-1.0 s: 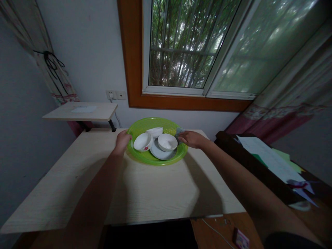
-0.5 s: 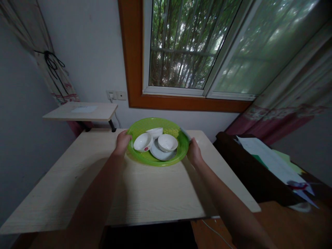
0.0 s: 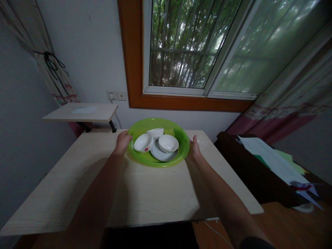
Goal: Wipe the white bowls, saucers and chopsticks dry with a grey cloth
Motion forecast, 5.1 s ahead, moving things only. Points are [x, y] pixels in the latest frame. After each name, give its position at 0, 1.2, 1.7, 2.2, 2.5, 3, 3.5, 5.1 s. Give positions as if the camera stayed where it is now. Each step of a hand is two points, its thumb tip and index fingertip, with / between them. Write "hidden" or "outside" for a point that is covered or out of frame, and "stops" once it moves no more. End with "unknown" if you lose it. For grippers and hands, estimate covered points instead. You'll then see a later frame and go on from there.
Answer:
left hand: [132, 138]/[134, 132] [134, 139]/[130, 133] [136, 147]/[133, 139] [135, 137]/[134, 130] [136, 147]/[127, 139] [133, 143]/[131, 133] [136, 138]/[127, 132] [141, 150]/[135, 141]
right hand: [194, 135]/[181, 135] [194, 141]/[183, 139] [195, 145]/[184, 143] [194, 140]/[183, 139] [194, 144]/[184, 142] [194, 142]/[183, 141] [193, 142]/[183, 140] [190, 147]/[182, 142]

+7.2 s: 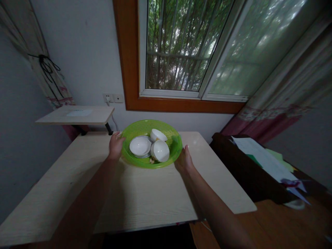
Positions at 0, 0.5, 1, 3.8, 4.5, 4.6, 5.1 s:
left hand: [126, 138]/[121, 132] [127, 142]/[128, 132] stops

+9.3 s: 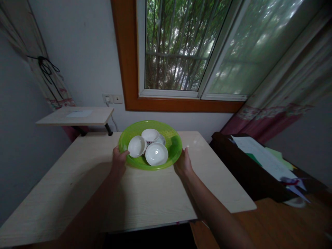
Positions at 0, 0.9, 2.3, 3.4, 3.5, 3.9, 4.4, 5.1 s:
left hand: [130, 151]/[123, 145] [127, 141]/[127, 136] [128, 142]/[124, 135] [126, 141]/[123, 136] [127, 145]/[120, 138] [125, 147]/[122, 136] [125, 141]/[124, 134] [125, 146]/[120, 137]

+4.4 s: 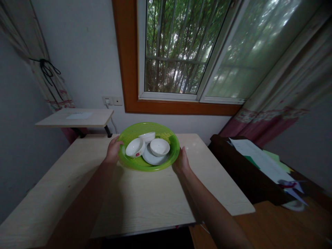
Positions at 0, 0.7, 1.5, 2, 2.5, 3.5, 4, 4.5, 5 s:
left hand: [124, 143]/[123, 135] [124, 148]/[119, 139] [123, 142]/[116, 139] [125, 147]/[122, 138] unknown

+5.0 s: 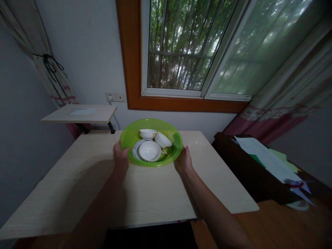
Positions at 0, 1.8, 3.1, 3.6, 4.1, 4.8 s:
left hand: [130, 147]/[121, 140] [128, 140]/[129, 136] [128, 144]/[121, 137] [127, 143]/[128, 133] unknown

